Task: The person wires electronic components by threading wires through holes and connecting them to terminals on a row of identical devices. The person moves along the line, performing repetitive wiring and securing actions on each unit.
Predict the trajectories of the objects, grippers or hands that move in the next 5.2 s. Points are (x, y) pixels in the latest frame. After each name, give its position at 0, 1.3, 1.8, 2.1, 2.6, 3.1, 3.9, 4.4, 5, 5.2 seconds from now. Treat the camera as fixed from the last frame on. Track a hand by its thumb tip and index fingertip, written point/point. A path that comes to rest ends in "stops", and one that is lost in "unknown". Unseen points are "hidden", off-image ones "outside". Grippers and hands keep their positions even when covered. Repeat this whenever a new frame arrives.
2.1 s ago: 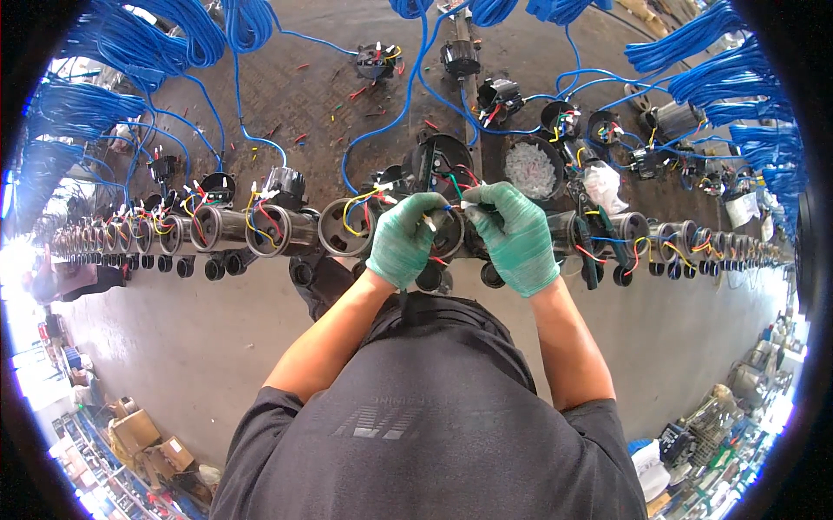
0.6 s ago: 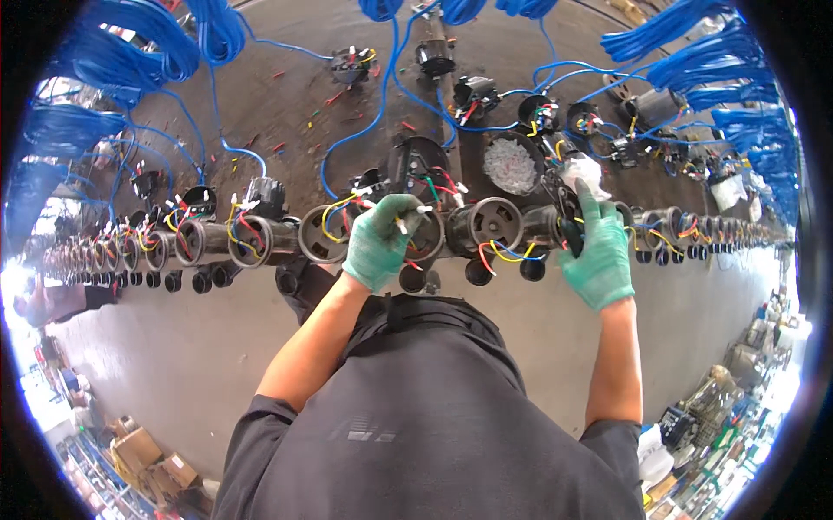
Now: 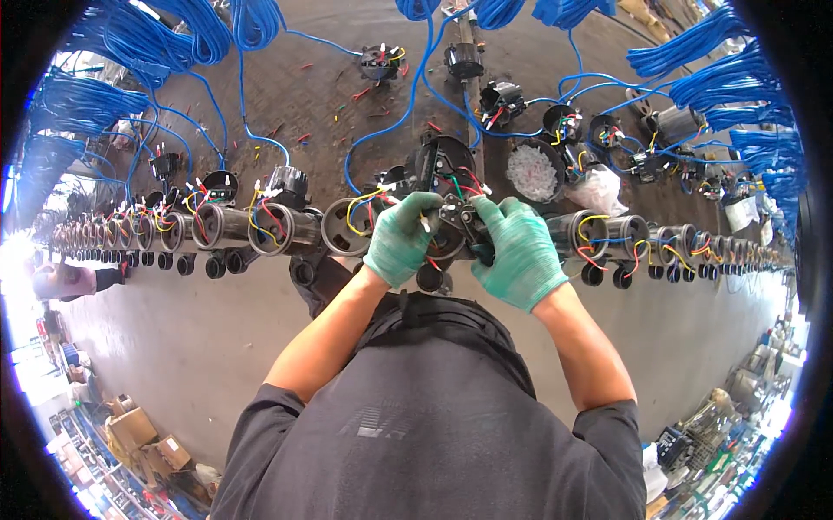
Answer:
crimping pliers with dark green handles: (472, 227) (586, 216) (593, 240) stops
left hand: (439, 218)/(441, 203) (442, 222)/(443, 210) (438, 222)/(436, 207) (430, 204)/(435, 180) (429, 209)/(436, 197) (424, 213)/(438, 197) (432, 230)/(449, 205) (426, 231)/(445, 211) stops
right hand: (482, 259)/(481, 199) (573, 216)/(583, 193) (464, 202)/(467, 194) (446, 206)/(452, 199) (444, 270)/(452, 255) (459, 233)/(458, 223) (453, 224)/(455, 213) (469, 229)/(462, 212) (463, 224)/(451, 230) (467, 228)/(462, 208)

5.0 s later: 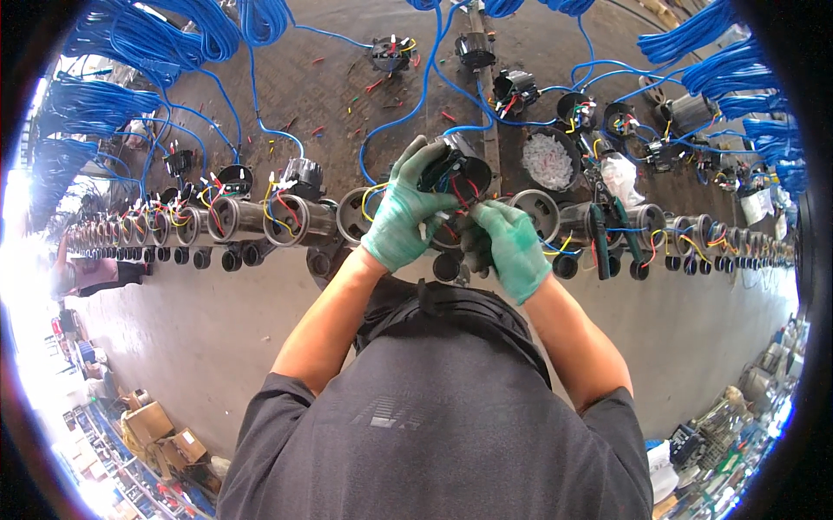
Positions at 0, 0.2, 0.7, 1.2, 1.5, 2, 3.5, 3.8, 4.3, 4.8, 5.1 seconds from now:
crimping pliers with dark green handles: (609, 227) (609, 227) (609, 227) (609, 227) (609, 227) (609, 227) (609, 227) (609, 227) (606, 211) (576, 216) (489, 231)
right hand: (478, 212)/(467, 219) (482, 216)/(477, 196) (471, 225)/(466, 207) (470, 214)/(473, 208) (525, 155)/(524, 148) (534, 159)/(534, 153) (465, 204)/(470, 200) (454, 196)/(468, 208) (593, 217)/(618, 175) (571, 253)/(583, 184) (499, 266)/(505, 208)

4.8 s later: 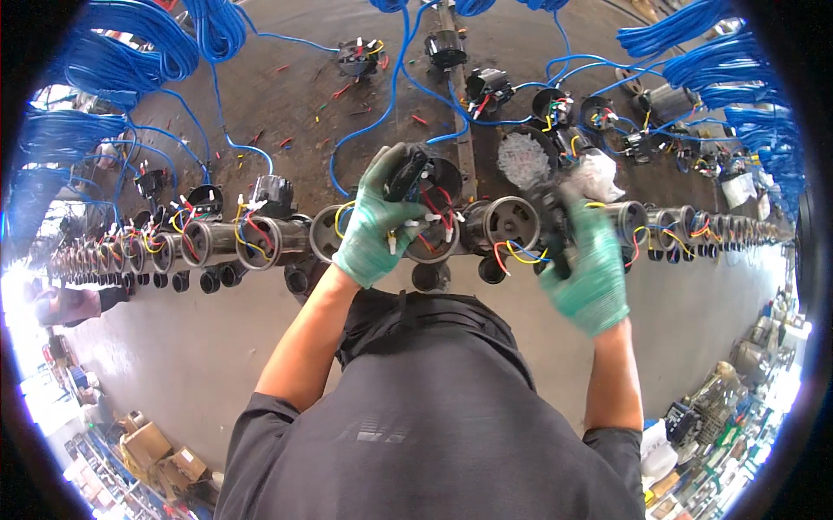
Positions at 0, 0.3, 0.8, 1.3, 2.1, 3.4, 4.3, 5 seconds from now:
crimping pliers with dark green handles: (557, 224) (465, 244) (453, 240) (457, 235) (665, 218) hidden hidden hidden
black motor end cap with wires: (427, 178) (428, 178) (429, 179) (422, 179) (409, 171) (415, 167) (414, 171) hidden
black motor end cap with wires: (445, 48) (445, 48) (445, 48) (445, 48) (445, 48) (445, 48) (445, 48) (540, 44)
left hand: (419, 222)/(427, 211) (416, 226)/(429, 212) (418, 231)/(428, 211) (420, 222)/(420, 205) (406, 208)/(409, 204) (421, 210)/(416, 177) (429, 206)/(421, 161) (581, 8)/(583, 25)
right hand: (553, 260)/(563, 191) (479, 277)/(482, 218) (476, 270)/(470, 211) (468, 268)/(463, 206) (658, 214)/(674, 202) (582, 177)/(584, 173) (535, 53)/(537, 55) (656, 5)/outside

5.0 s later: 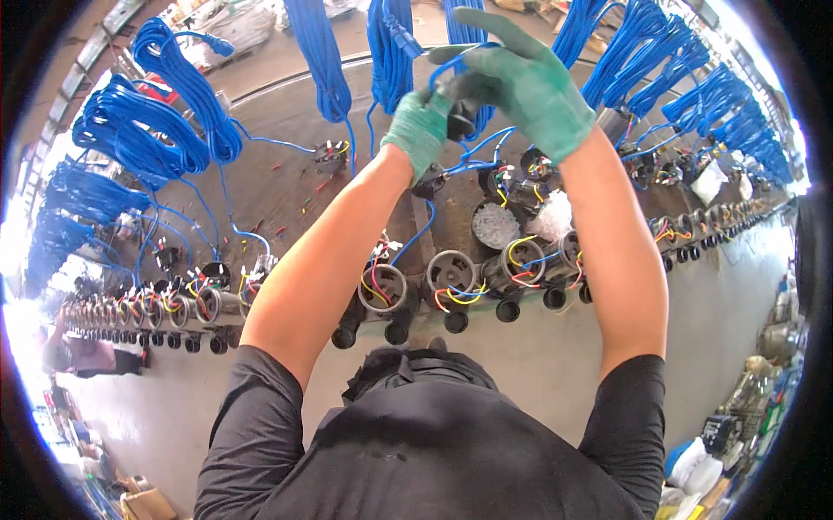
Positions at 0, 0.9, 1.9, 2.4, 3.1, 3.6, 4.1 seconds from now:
black motor end cap with wires: (458, 120) hidden (419, 186) (401, 191) (404, 193) (410, 190) (425, 184)
black motor end cap with wires: (429, 182) (429, 182) (429, 182) (429, 182) (429, 182) (511, 153) (533, 138)
black motor end cap with wires: hidden hidden (557, 163) (480, 104) hidden hidden hidden
coiled blue power cord: (469, 32) (493, 53) (509, 34) (487, 43) (470, 84) (460, 65) (509, 59)
left hand: (454, 84)/(464, 96) (434, 11)/(461, 18) (422, 128)/(436, 139) (408, 155)/(423, 166) (276, 24)/(323, 12) (340, 47)/(341, 29) (436, 34)/outside
right hand: (478, 60)/(459, 29) (473, 179)/(470, 179) (548, 131)/(550, 126) (514, 88)/(511, 88) (470, 187)/(452, 173) (576, 150)/(579, 152) (529, 200)/(522, 194)

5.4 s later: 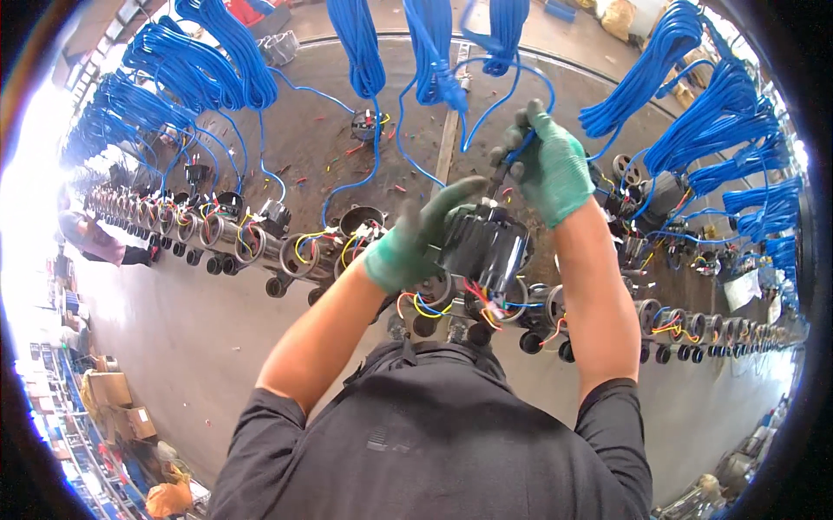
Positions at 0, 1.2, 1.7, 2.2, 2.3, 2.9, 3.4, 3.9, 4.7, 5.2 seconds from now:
black motor end cap with wires: (484, 247) (394, 249) (380, 251) (381, 258) (375, 249) (373, 251) (365, 242) (369, 249) (392, 234) (362, 246)
coiled blue power cord: (505, 32) hidden (403, 112) stops
left hand: (428, 198)/(486, 186) (392, 240)/(402, 210) (396, 246)/(395, 212) (380, 243)/(399, 220) (375, 240)/(395, 218) (373, 241)/(394, 218) (357, 230)/(384, 216) (367, 235)/(388, 216) (396, 216)/(397, 203) (413, 267)/(423, 254)
right hand: (529, 101)/(515, 120) (466, 295)/(468, 271) (430, 266)/(448, 266) (455, 256)/(447, 265) (449, 260)/(441, 256) (439, 260)/(427, 262) (458, 244)/(460, 208) (435, 239)/(435, 244) (434, 242)/(436, 247) (418, 259)/(429, 254)

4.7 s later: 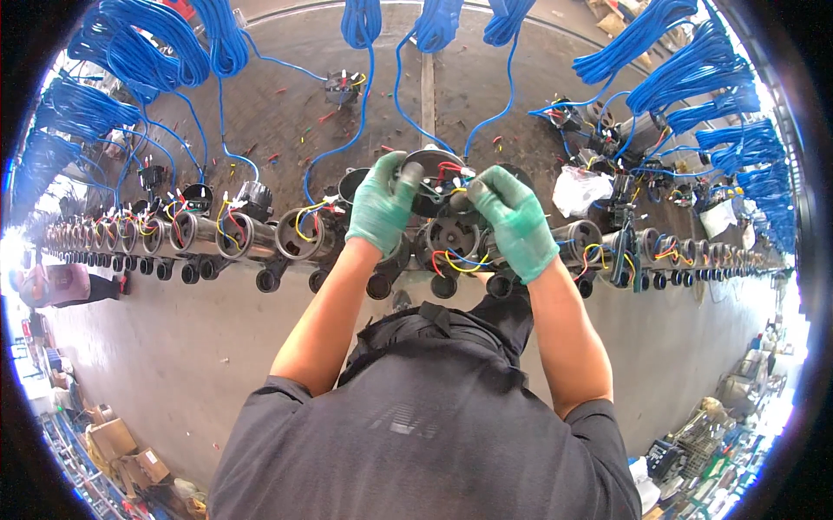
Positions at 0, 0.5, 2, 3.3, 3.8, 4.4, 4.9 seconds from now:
black motor end cap with wires: (432, 182) (415, 197) (436, 182) stops
left hand: (413, 170)/(406, 156) (443, 221)/(448, 206) (450, 216)/(453, 207) (455, 227)/(458, 218) stops
right hand: (469, 189)/(469, 195) (453, 210)/(460, 204) (505, 255)/(490, 233) (488, 248)/(478, 235) (471, 229)/(475, 223) (480, 230)/(473, 225) (471, 228)/(463, 239)

